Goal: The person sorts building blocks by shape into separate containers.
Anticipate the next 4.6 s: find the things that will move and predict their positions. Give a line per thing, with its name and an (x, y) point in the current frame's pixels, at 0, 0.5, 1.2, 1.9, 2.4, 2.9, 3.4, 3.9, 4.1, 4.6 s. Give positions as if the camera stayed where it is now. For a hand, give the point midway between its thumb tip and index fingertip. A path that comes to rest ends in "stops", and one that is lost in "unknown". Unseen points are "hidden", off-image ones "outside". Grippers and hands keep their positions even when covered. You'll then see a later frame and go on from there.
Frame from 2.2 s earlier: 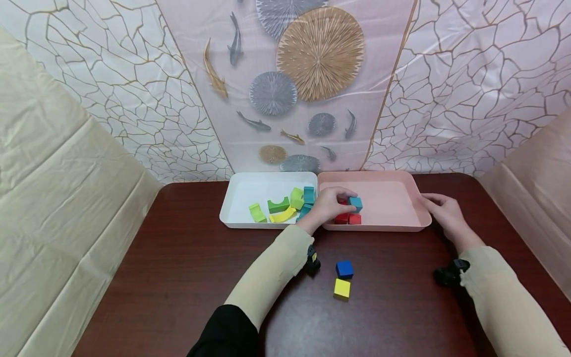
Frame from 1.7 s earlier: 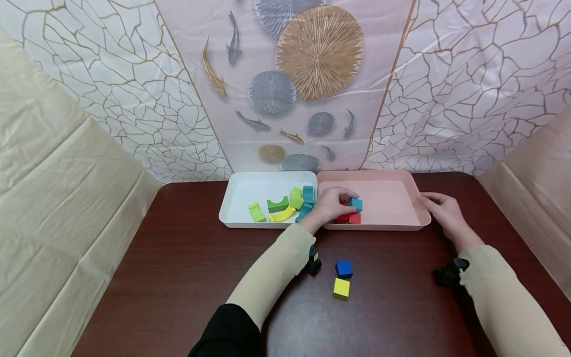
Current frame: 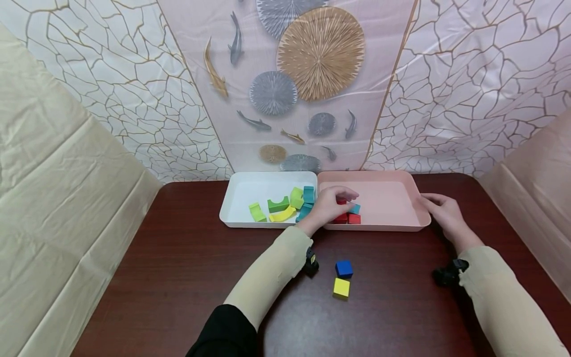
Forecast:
left hand: (361, 199) (359, 202) (354, 207) (351, 213) (350, 220) (351, 230) (351, 243) (351, 251) (350, 254) (349, 259)

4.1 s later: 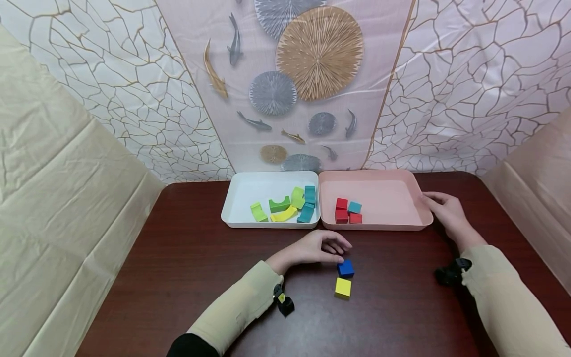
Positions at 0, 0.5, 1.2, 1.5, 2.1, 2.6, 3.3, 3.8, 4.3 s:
dark blue cube block: (346, 269) (346, 269) (346, 269) (346, 269) (346, 268) (346, 266) (347, 264) (348, 259) (348, 248)

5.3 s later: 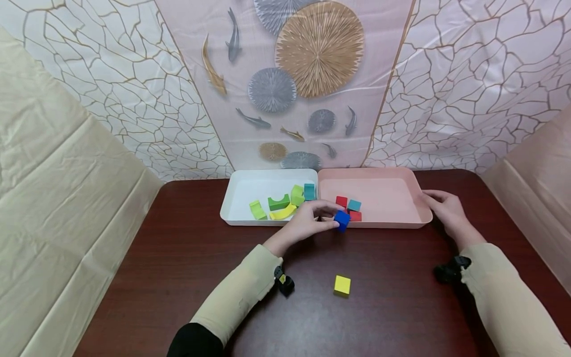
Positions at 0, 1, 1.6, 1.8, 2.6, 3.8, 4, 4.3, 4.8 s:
dark blue cube block: (342, 220) (335, 207) (334, 207) (332, 208) (330, 210) stops
left hand: (346, 216) (340, 203) (340, 204) (339, 204) (340, 210) (339, 209) (339, 208) (339, 208) (342, 214)

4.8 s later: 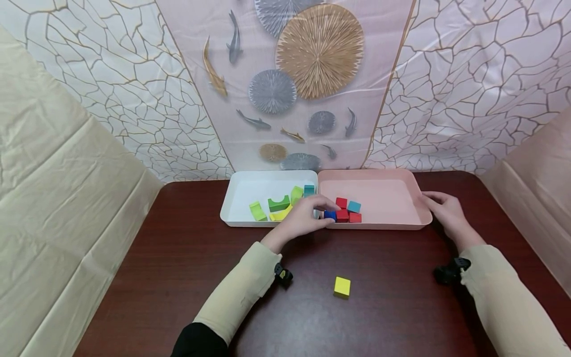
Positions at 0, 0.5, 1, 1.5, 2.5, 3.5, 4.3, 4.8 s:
left hand: (342, 215) (343, 223) (345, 231) (348, 243) (351, 270) (350, 286) stops

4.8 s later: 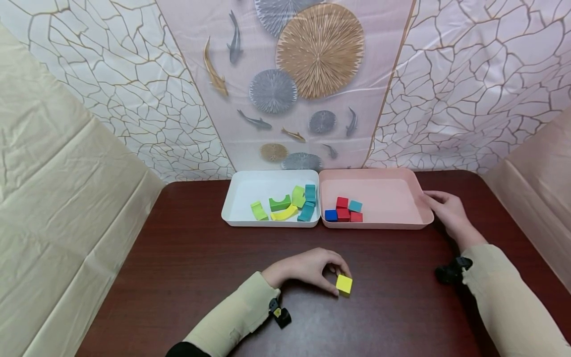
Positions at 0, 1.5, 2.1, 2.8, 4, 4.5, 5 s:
yellow cube block: (344, 285) (348, 266) (346, 257) (347, 241) (343, 215) (340, 201) (338, 196)
left hand: (349, 284) (353, 263) (352, 252) (351, 239) (347, 212) (345, 199) (343, 194)

